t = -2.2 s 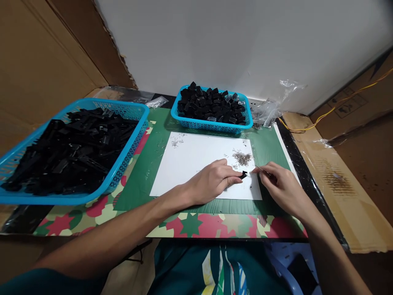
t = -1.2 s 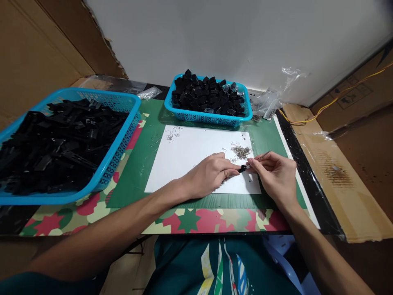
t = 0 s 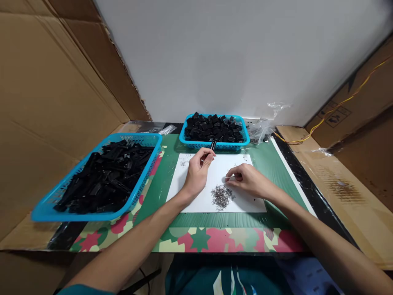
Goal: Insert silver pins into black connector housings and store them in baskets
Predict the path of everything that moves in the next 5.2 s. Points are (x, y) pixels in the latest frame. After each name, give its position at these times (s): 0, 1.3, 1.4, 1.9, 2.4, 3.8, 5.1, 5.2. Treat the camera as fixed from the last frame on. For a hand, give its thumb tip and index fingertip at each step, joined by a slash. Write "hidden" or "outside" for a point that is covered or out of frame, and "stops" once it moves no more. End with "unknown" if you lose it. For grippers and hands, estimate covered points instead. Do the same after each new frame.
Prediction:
black connector housing: (213, 146) (216, 148) (215, 148) (217, 148) (217, 150) (228, 163) (229, 157) (229, 157)
thin metal rod tool: hidden hidden hidden hidden hidden (244, 175) (246, 183) (246, 183)
left hand: (214, 153)/(215, 157) (217, 156)/(219, 159) (217, 156)/(219, 159) (218, 157)/(220, 161) (219, 158)/(221, 162) (230, 168)/(231, 172) stops
right hand: (229, 182)/(226, 184) (226, 183)/(225, 188) (225, 182)/(224, 186) (225, 179)/(222, 181) (227, 179)/(225, 182) (232, 169)/(231, 171) stops

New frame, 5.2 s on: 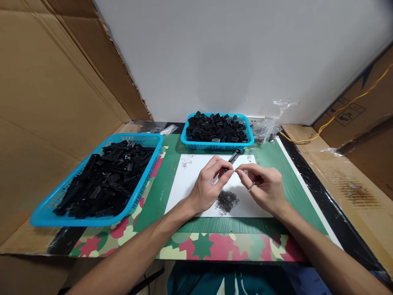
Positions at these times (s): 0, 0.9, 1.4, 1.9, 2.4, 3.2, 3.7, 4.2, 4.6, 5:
black connector housing: (233, 159) (236, 159) (238, 162) (240, 164) (247, 188) (252, 193) (248, 193) (246, 191) (194, 142) (187, 114)
thin metal rod tool: (251, 187) (253, 194) (251, 195) (249, 190) (260, 201) (261, 170) (257, 175) (260, 178) (279, 182) (273, 184)
left hand: (233, 171)/(234, 174) (232, 173)/(234, 152) (233, 176)/(238, 156) (232, 168)/(241, 161) (247, 193)/(246, 182) (243, 194)/(246, 192) (245, 196)/(247, 192) (245, 195)/(247, 191) (206, 139)/(204, 137) (194, 109)/(194, 108)
right hand: (239, 173)/(237, 174) (244, 173)/(238, 175) (243, 176)/(236, 177) (244, 173)/(237, 175) (249, 190)/(247, 192) (251, 179)/(253, 180) (247, 183)/(250, 186) (252, 183)/(253, 185) (272, 186)/(273, 183) (272, 191)/(267, 190)

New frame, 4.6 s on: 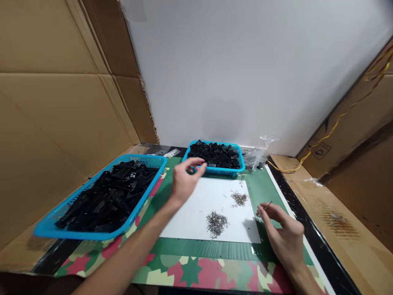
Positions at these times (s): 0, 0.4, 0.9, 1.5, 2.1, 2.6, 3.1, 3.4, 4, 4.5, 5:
black connector housing: (196, 166) (193, 142) (205, 138) hidden hidden hidden hidden hidden hidden hidden hidden
black connector housing: hidden hidden hidden hidden hidden (116, 184) (196, 177) (220, 181) (218, 184) (217, 188) (219, 193)
thin metal rod tool: (267, 206) (262, 208) (258, 208) (256, 211) hidden hidden hidden hidden hidden hidden hidden
left hand: (206, 164)/(205, 162) (199, 139)/(199, 138) (209, 139)/(209, 139) (201, 136)/(204, 134) (133, 183)/(132, 184) (127, 187)/(126, 186) (194, 184)/(199, 174) (223, 185)/(223, 179) (218, 186)/(222, 180) (222, 192)/(223, 182) (225, 191)/(222, 184)
right hand: (261, 209)/(262, 207) (261, 214)/(257, 213) (258, 215)/(254, 213) (257, 218)/(252, 216) (251, 232)/(244, 226) (238, 223)/(235, 224) (235, 220)/(235, 226) (234, 213)/(236, 219) (236, 209)/(238, 215) (234, 215)/(233, 216) (236, 217)/(238, 220)

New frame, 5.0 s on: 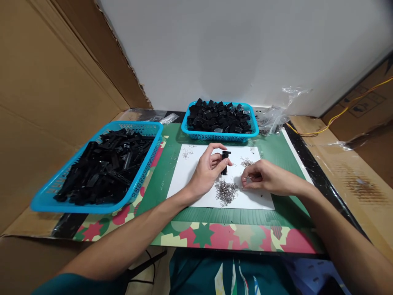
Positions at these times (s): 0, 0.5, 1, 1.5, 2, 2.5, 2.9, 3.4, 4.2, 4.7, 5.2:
black connector housing: (225, 162) (227, 163) (227, 154) (228, 158) (234, 178) (234, 178) (227, 169) (233, 153) (235, 156) (235, 156) (237, 159)
thin metal rod tool: hidden hidden hidden hidden (252, 156) (255, 157) (250, 174) (260, 159) (246, 181) (245, 182) (244, 184)
left hand: (231, 160)/(227, 152) (228, 157)/(231, 151) (230, 156)/(220, 149) (231, 156)/(228, 158) (239, 166)/(239, 170) (239, 166)/(236, 169) (234, 168)/(235, 170) (232, 163)/(237, 156) (236, 170)/(231, 167) (236, 170)/(231, 168) (234, 170)/(232, 170)
right hand: (244, 186)/(246, 188) (243, 184)/(245, 187) (250, 187)/(250, 189) (246, 174)/(247, 179) (238, 165)/(237, 168) (241, 162)/(237, 163) (243, 171)/(238, 170) (246, 159)/(245, 162) (243, 169)/(239, 172) (244, 170)/(238, 174) (245, 172)/(240, 177)

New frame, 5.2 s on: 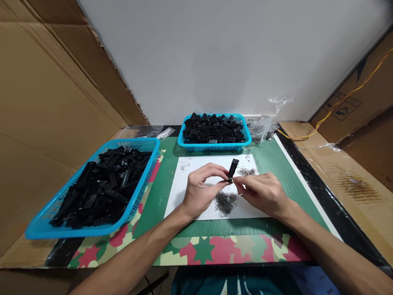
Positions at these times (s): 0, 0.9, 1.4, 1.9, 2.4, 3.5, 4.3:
black connector housing: (233, 170) (234, 171) (237, 179) (248, 188) (245, 189) (215, 158) (221, 157)
left hand: (231, 181)/(229, 181) (230, 181)/(231, 182) (237, 182)/(233, 177) (244, 191)/(245, 186) (244, 193)/(246, 190) (213, 160)/(209, 160) (222, 169)/(225, 169)
right hand: (241, 181)/(237, 187) (241, 182)/(235, 186) (246, 177)/(241, 180) (256, 183)/(247, 185) (247, 176)/(248, 181) (245, 165)/(248, 171) (243, 178)/(242, 182)

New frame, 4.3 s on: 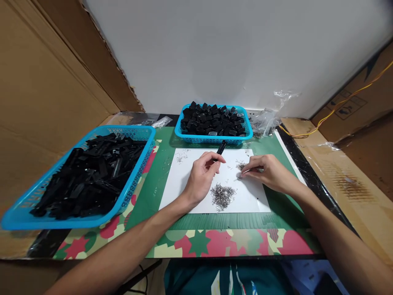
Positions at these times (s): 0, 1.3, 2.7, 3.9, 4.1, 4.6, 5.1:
black connector housing: (220, 150) (229, 158) (230, 157) (250, 191) stops
left hand: (220, 163)/(224, 163) (236, 171)/(234, 173) (232, 170)/(234, 172) (242, 204)/(254, 207) stops
right hand: (242, 173)/(240, 177) (236, 169)/(229, 170) (238, 171)/(239, 175) (253, 187)/(255, 192) (254, 187)/(255, 191) (252, 186)/(256, 194) (263, 184)/(257, 183)

